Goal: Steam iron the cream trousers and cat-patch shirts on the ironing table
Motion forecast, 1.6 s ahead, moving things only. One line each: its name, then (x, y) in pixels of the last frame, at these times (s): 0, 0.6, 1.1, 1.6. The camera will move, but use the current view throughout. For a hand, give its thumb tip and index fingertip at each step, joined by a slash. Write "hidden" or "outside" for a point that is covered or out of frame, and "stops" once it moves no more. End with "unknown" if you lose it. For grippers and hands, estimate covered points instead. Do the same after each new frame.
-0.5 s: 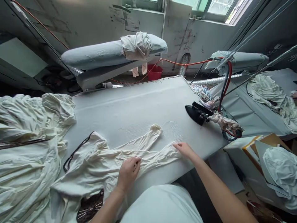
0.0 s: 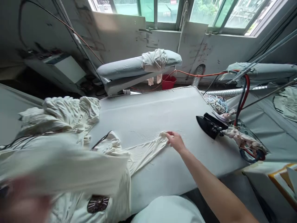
black steam iron: (211, 126) (211, 126) (211, 126) (200, 144)
cream cat-patch shirt: (104, 183) (113, 164) (112, 165) (102, 184)
right hand: (166, 134)/(167, 135) (165, 131)/(167, 129) (206, 143)/(203, 141) (190, 145)/(192, 143)

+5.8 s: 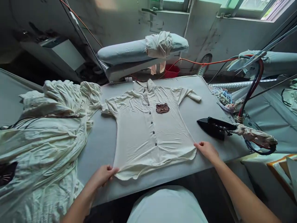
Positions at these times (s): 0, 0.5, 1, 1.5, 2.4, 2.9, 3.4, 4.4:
black steam iron: (214, 128) (214, 128) (214, 128) (177, 162) (142, 176) (142, 130) (175, 157) (215, 120)
cream cat-patch shirt: (152, 131) (154, 131) (154, 130) (156, 130) (152, 132) (149, 136) (147, 131) (155, 171)
left hand: (119, 169)/(111, 175) (165, 173)/(164, 176) (159, 162)/(155, 155) (156, 156)/(158, 159) (110, 179)/(113, 179) (119, 121)/(116, 123) (119, 136)/(117, 140) (124, 203)/(124, 192)
right hand: (196, 144)/(199, 149) (175, 176)/(175, 177) (208, 124)/(207, 122) (172, 166)/(178, 162) (125, 189)/(137, 183) (127, 126)/(136, 128) (165, 162)/(169, 162) (188, 189)/(184, 177)

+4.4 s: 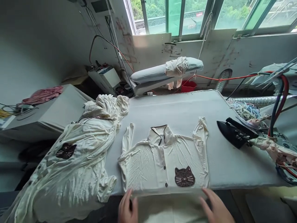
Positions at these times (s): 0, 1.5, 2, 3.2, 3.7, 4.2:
cream cat-patch shirt: (165, 173) (161, 157) (159, 166) (155, 153) (164, 161) (165, 160)
left hand: (136, 196)/(136, 187) (159, 131)/(153, 133) (145, 152)/(150, 147) (140, 133)/(140, 134) (170, 128)/(169, 133) (172, 126)/(170, 131)
right hand: (198, 200)/(194, 188) (160, 128)/(161, 127) (177, 144)/(171, 141) (148, 133)/(149, 137) (197, 137)/(201, 142) (226, 127)/(227, 129)

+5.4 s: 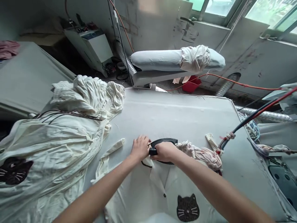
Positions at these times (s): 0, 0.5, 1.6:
black steam iron: (163, 150) (155, 167) (183, 163)
cream cat-patch shirt: (160, 192) (152, 200) (155, 194)
left hand: (147, 148)/(150, 146) (135, 156)/(133, 159) (148, 145)/(147, 147)
right hand: (154, 162)/(160, 158) (143, 164)/(150, 166) (174, 163)/(179, 166)

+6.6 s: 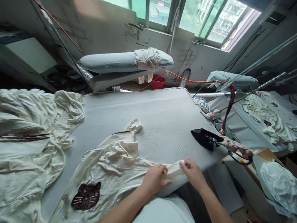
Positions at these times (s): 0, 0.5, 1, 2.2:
cream cat-patch shirt: (102, 183) (2, 217) (74, 173) (127, 176)
right hand: (179, 161)/(183, 168) (145, 127)/(146, 129) (174, 133)/(174, 138) (172, 144)/(167, 138)

